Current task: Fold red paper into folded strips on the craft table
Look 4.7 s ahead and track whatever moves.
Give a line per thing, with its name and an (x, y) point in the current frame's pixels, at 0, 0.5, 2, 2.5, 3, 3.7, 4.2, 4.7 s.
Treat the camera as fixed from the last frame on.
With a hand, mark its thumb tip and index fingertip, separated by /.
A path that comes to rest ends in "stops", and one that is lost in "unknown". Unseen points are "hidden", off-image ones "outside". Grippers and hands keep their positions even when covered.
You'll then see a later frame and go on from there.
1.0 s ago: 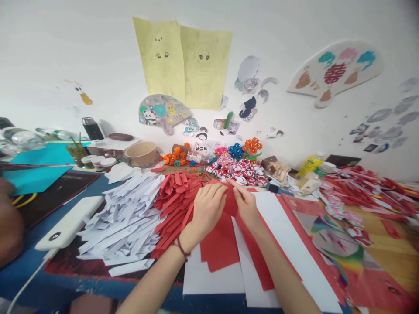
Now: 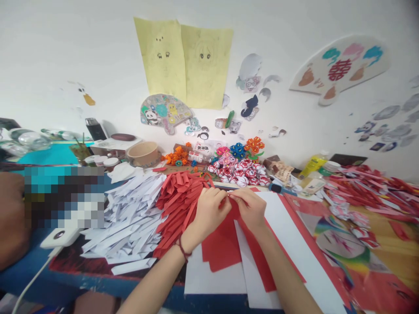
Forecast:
red paper sheet: (232, 208) (236, 204) (228, 219) (222, 213) (224, 206) (223, 210) (222, 195) (239, 197)
left hand: (225, 199)/(227, 203) (226, 200)/(226, 205) (223, 196)/(226, 197) (215, 189)/(219, 189) (212, 186)/(215, 185) (217, 192)/(221, 192) (206, 182)/(207, 181) (232, 204)/(238, 191)
right hand: (234, 195)/(228, 197) (245, 193)/(239, 193) (235, 200)/(241, 208) (239, 205)/(242, 212) (241, 191)/(236, 193) (234, 208)/(237, 213) (239, 195)/(232, 201) (247, 188)/(251, 197)

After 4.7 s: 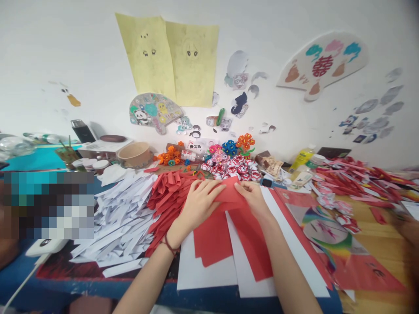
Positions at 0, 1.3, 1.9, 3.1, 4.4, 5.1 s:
red paper sheet: (228, 194) (223, 222) (222, 224) (220, 225) (227, 212) (220, 207)
left hand: (221, 200)/(227, 188) (219, 196)/(220, 200) (220, 198)/(221, 202) (221, 197)/(221, 201) (216, 193)/(216, 194) (206, 198)/(209, 190)
right hand: (236, 184)/(240, 193) (225, 198)/(224, 206) (226, 200)/(225, 206) (224, 197)/(225, 205) (236, 190)/(234, 193) (229, 194)/(231, 201)

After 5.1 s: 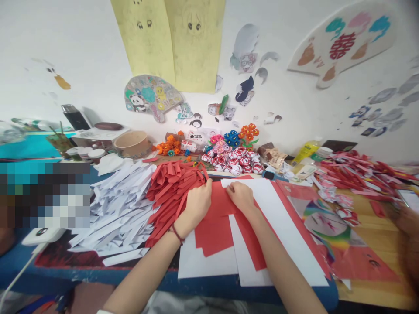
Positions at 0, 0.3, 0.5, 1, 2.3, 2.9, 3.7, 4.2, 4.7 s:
red paper sheet: (221, 199) (219, 199) (219, 200) (221, 197) (224, 194) (226, 197) (222, 192) (215, 190) (213, 186)
small red paper piece: hidden hidden hidden hidden hidden (233, 192) (237, 192) (236, 193) (242, 185)
left hand: (206, 190)/(209, 181) (202, 193)/(207, 186) (208, 189)/(206, 182) (209, 186)/(210, 174) (210, 194)/(209, 176) (207, 197)/(210, 179) (210, 186)/(209, 171) (220, 198)/(223, 195) (220, 194)/(221, 190)
right hand: (230, 186)/(232, 192) (230, 186)/(232, 191) (231, 186)/(233, 190) (232, 187)/(235, 193) (237, 185)/(238, 187) (238, 184)/(238, 188) (243, 184)/(248, 185) (240, 186)/(251, 186) (248, 179)/(250, 175)

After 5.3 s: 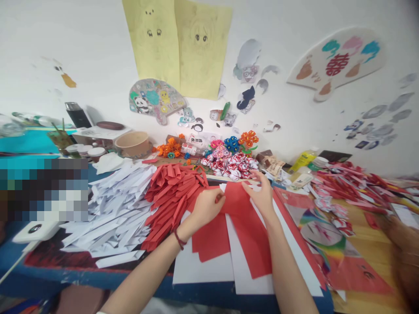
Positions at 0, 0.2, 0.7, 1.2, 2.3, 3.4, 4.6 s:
small red paper piece: (236, 199) (237, 201) (237, 214) (240, 218) (241, 221) stops
left hand: (224, 197)/(223, 201) (223, 199)/(221, 204) (223, 200)/(224, 204) (226, 201)/(228, 203) (225, 205)/(228, 207) (230, 203)/(230, 207) (230, 205)/(231, 207)
right hand: (245, 182)/(249, 173) (237, 187)/(236, 185) (233, 194)/(233, 194) (232, 195)/(232, 198) (231, 205)/(237, 209) stops

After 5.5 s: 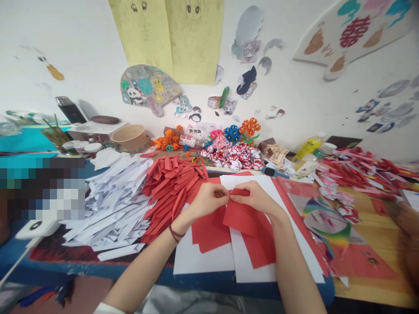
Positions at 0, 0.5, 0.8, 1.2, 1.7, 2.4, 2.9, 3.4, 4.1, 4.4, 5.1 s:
red paper sheet: (213, 181) (213, 181) (213, 181) (213, 181) (213, 181) (213, 181) (213, 181) (213, 181) (213, 181) (213, 181) (211, 190)
small red paper piece: (240, 215) (240, 216) (239, 216) (240, 216) (240, 215) (233, 206) (232, 207) (236, 199) (241, 178) (242, 183) (244, 195)
left hand: (228, 198)/(230, 201) (231, 198)/(231, 200) (230, 198)/(231, 200) (229, 198)/(230, 201) (227, 197)/(229, 199) (227, 189)/(223, 195) (229, 188)/(230, 193) (219, 185)/(218, 189) (222, 203)/(213, 190) (219, 203)/(212, 191) (200, 192)/(202, 195)
right hand: (231, 196)/(237, 201) (232, 196)/(236, 201) (231, 196)/(237, 201) (231, 196)/(236, 201) (232, 195)/(234, 197) (235, 187)/(240, 195) (234, 187)/(242, 195) (242, 178)/(245, 185) (253, 176)/(250, 174) unknown

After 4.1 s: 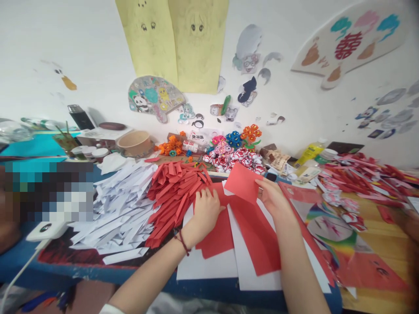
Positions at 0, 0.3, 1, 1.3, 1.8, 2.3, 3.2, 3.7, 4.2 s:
red paper sheet: (218, 194) (218, 194) (216, 194) (216, 194) (216, 194) (230, 171) (224, 184) (225, 185) (226, 188)
small red paper piece: (244, 183) (244, 188) (246, 199) stops
left hand: (224, 208)/(216, 195) (221, 208)/(215, 196) (203, 197)/(205, 199) (206, 198)/(206, 197) (208, 188)/(205, 194) (213, 183)/(216, 181) (226, 191)/(226, 179) (225, 188)/(225, 183) (225, 186)/(221, 193)

